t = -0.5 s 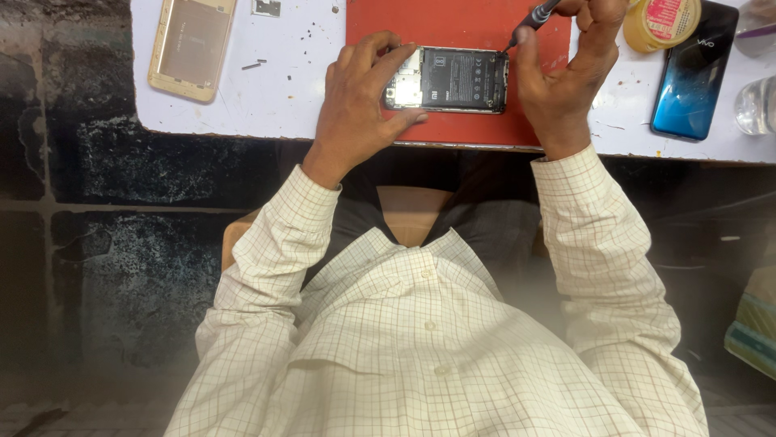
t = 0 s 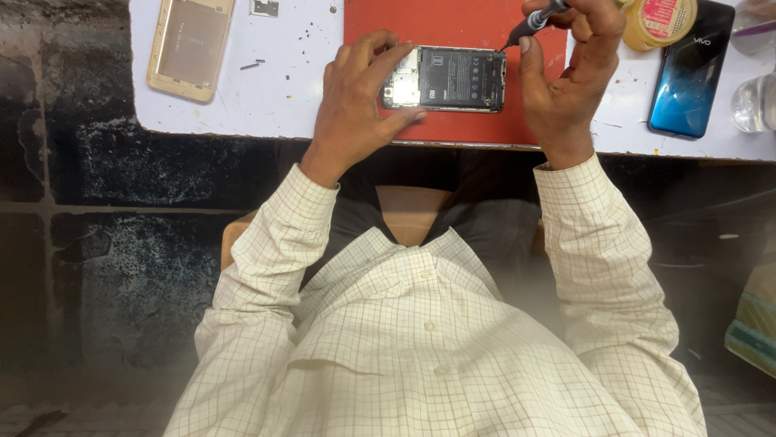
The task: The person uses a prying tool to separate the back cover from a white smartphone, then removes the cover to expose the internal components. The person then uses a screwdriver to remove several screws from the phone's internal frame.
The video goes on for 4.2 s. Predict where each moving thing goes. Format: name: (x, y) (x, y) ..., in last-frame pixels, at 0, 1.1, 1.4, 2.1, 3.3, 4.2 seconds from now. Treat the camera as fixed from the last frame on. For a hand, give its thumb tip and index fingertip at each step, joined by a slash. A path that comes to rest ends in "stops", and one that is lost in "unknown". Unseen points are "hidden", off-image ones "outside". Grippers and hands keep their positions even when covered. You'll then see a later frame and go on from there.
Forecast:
grey precision screwdriver: (533, 23) (567, 58) (562, 58) (563, 96) (626, 92) (589, 74)
left hand: (425, 119)/(409, 48) (328, 44)/(320, 42) (307, 40)/(302, 33) (418, 117)/(409, 34) (423, 124)/(421, 37) (423, 124)/(419, 37)
right hand: (521, 32)/outside (548, 64)/(624, 44) (542, 65)/(616, 40) (544, 101)/(617, 85) (607, 91)/(664, 91) (568, 82)/(634, 63)

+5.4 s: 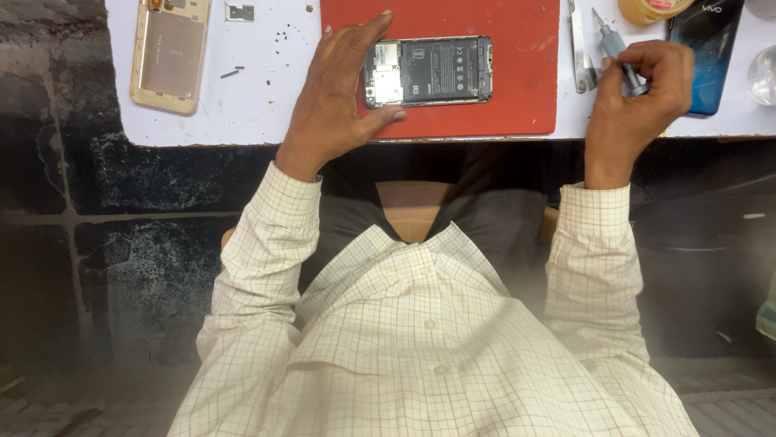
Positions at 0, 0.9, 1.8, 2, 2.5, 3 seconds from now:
grey precision screwdriver: (618, 52) (595, 58) stops
right hand: (612, 73)/(620, 66) (486, 101)/(485, 57) (492, 87)/(488, 54) (493, 95)/(489, 58) (490, 96)/(492, 58) (484, 101)/(488, 55)

